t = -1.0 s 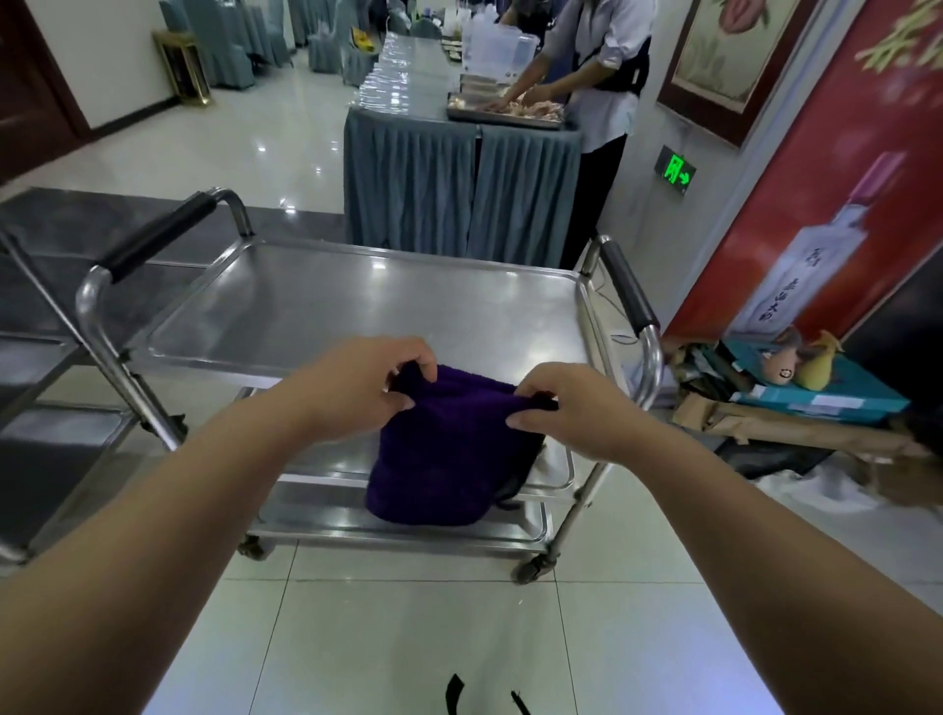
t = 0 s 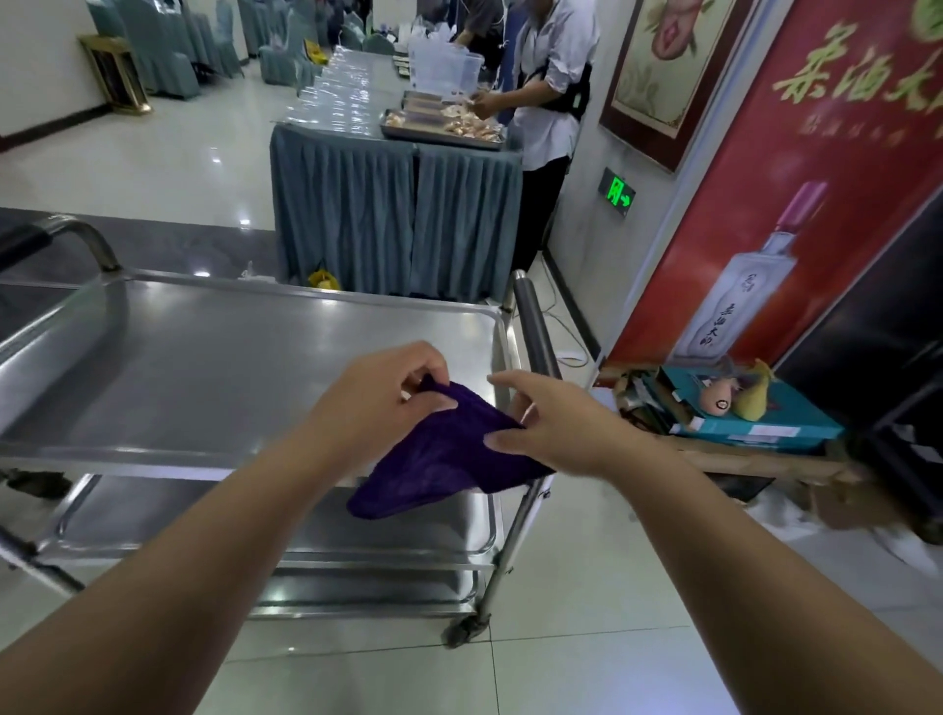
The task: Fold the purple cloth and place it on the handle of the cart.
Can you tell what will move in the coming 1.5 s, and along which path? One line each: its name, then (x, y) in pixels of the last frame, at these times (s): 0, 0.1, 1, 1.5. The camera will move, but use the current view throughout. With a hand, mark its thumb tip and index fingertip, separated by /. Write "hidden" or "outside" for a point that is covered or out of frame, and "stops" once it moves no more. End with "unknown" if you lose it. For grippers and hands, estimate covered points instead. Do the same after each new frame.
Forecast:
purple cloth: (446, 451) (447, 438) (516, 310) (533, 328)
left hand: (453, 399)/(449, 392) (461, 378)/(460, 370) (468, 324)/(464, 318) (490, 299)/(484, 289)
right hand: (484, 432)/(479, 374) (476, 403)/(470, 387) (555, 265)/(546, 267) (590, 306)/(587, 309)

